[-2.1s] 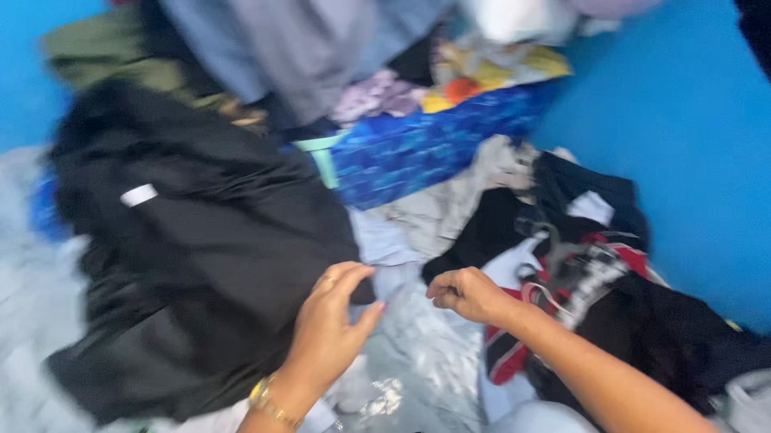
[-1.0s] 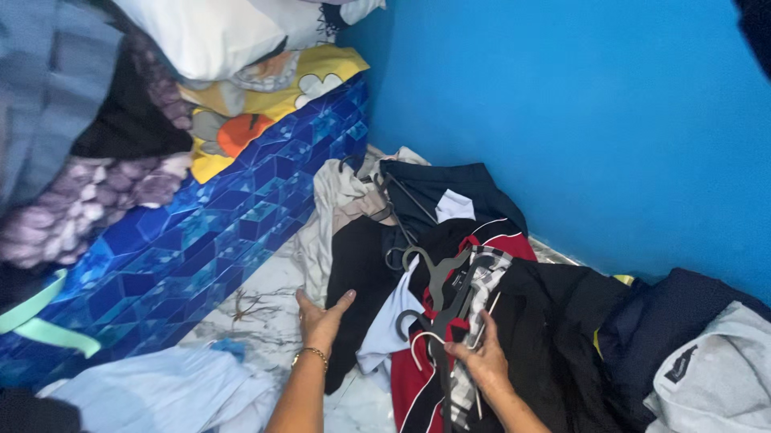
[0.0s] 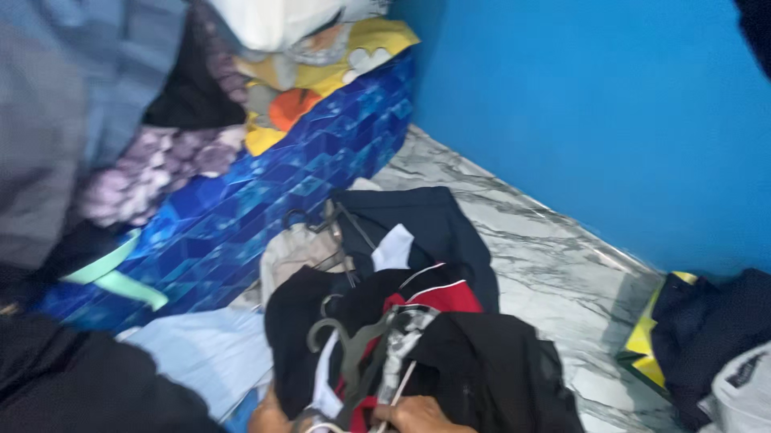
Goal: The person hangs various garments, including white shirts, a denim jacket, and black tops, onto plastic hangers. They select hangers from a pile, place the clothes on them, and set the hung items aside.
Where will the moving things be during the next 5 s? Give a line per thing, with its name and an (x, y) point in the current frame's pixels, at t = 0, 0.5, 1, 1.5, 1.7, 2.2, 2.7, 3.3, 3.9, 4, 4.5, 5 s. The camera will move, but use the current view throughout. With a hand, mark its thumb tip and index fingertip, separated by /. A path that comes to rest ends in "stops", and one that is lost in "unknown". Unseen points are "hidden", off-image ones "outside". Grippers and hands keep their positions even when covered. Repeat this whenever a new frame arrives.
pale pink hanger: (385, 415) (381, 413) (346, 305) (321, 376) (315, 365) (315, 373) (315, 323) (291, 295) (317, 290) (315, 296) (333, 283) (316, 219)
black shorts: (494, 373) outside outside outside outside outside outside outside outside outside outside outside
dark gray plastic hanger: (429, 369) (350, 428) hidden hidden hidden hidden hidden hidden hidden hidden hidden hidden
red and black jersey: (404, 301) outside stops
bundle of navy, beige and light blue clothes: (373, 259) (313, 296) stops
left hand: (309, 407)/(275, 368) (300, 396)/(311, 382) outside outside outside outside outside outside outside outside outside outside
right hand: (389, 428)/(379, 416) (396, 399)/(392, 382) (333, 409)/(350, 396) outside outside outside outside (168, 416)/(172, 429) outside outside outside (256, 304)/(242, 364)

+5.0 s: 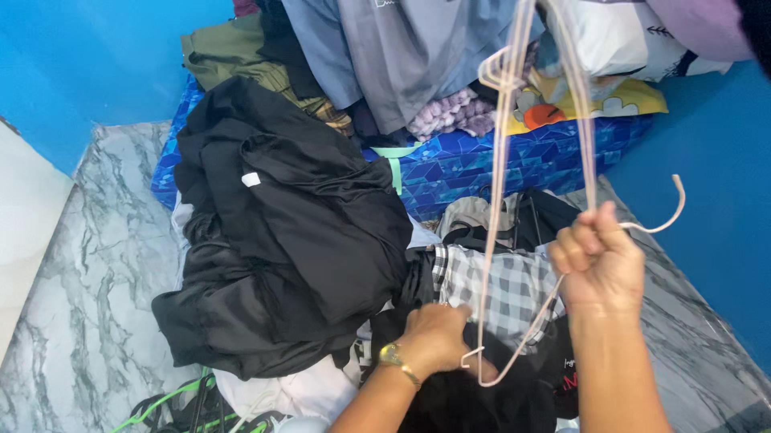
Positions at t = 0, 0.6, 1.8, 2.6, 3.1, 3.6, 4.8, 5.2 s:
pale pink hanger: (542, 204) (497, 213) outside stops
black shorts: (470, 391) (354, 204) (299, 171) stops
gray and white checkered garment: (496, 291) (496, 291) (496, 291) (485, 295) (498, 302) (490, 322) (331, 168) (281, 133)
dark gray plastic hanger: hidden hidden hidden hidden (459, 277) (481, 280) (528, 264) (532, 227)
black satin garment: (548, 367) (548, 367) (548, 367) (548, 367) (548, 367) (548, 367) (497, 343) (507, 321)
left hand: (476, 364)/(465, 318) (226, 93)/(237, 105) outside (427, 295)/(405, 277) (457, 346)/(454, 348) (433, 309)/(426, 310) (265, 70)/(259, 67) (422, 249)/(386, 226)
right hand: (619, 201)/(595, 222) (549, 190)/(535, 209) (186, 404)/(161, 396) (479, 300)/(479, 264) (482, 275)/(481, 249) (489, 286)/(501, 261) (534, 245)/(541, 253) (558, 217)/(558, 221)

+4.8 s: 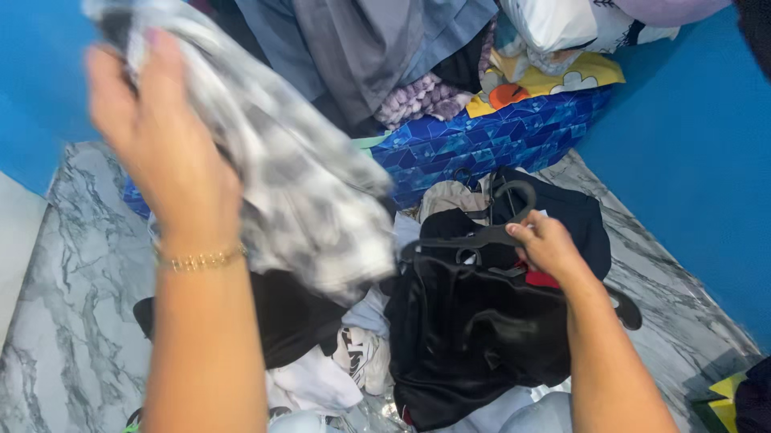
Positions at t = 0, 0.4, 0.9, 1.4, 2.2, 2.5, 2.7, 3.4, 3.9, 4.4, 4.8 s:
gray and white checkered garment: (289, 168) (227, 134) stops
dark gray plastic hanger: (506, 247) (505, 209) (463, 220) (453, 212) (547, 222) (480, 194) (479, 179) (344, 243) outside outside hidden
black satin garment: (482, 331) (487, 309) (478, 311) (447, 302) (267, 255) (284, 286) (276, 228) (252, 221) stops
left hand: (185, 63)/(178, 60) (395, 243)/(356, 223) (486, 302)/(471, 280) (384, 271)/(395, 229) (162, 232)/(175, 234) (192, 163)/(179, 144) (163, 34)/(119, 21) (251, 274)/(208, 214) outside outside (341, 311)/(327, 281)
right hand: (510, 227)/(518, 235) (530, 196)/(530, 200) (482, 212)/(486, 214) (478, 207)/(481, 217) (558, 209)/(567, 214) (499, 190)/(501, 197) (499, 176)/(497, 181) (349, 232)/(352, 239) outside/(59, 426) outside (455, 242)/(449, 239)

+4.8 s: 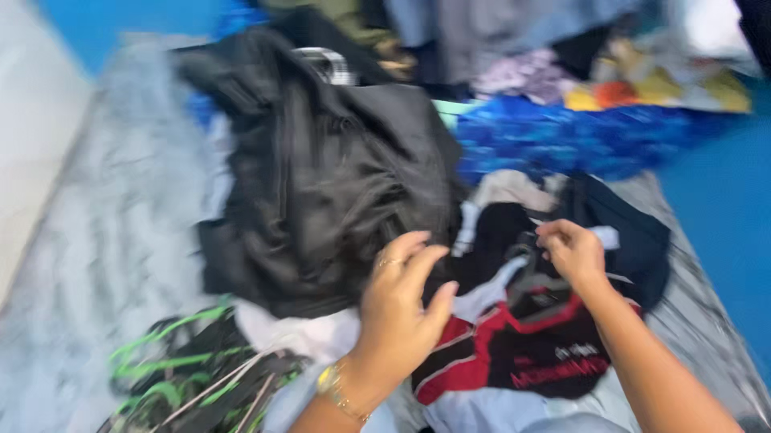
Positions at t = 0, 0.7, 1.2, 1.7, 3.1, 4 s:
red and black jersey: (518, 349) (556, 349) (619, 304) (571, 331) (353, 121) (353, 121)
gray plastic hanger: (536, 283) (541, 305) (603, 235) (689, 195) (140, 364) hidden
left hand: (444, 293)/(436, 258) (524, 344)/(493, 302) (499, 211)/(504, 200) (521, 298)/(515, 266) (155, 425)/(79, 395) (442, 267)/(438, 232)
right hand: (541, 242)/(534, 237) (548, 312)/(551, 288) (647, 244)/(646, 243) (756, 198)/(722, 205) (235, 329)/(186, 315) (473, 220)/(467, 212)

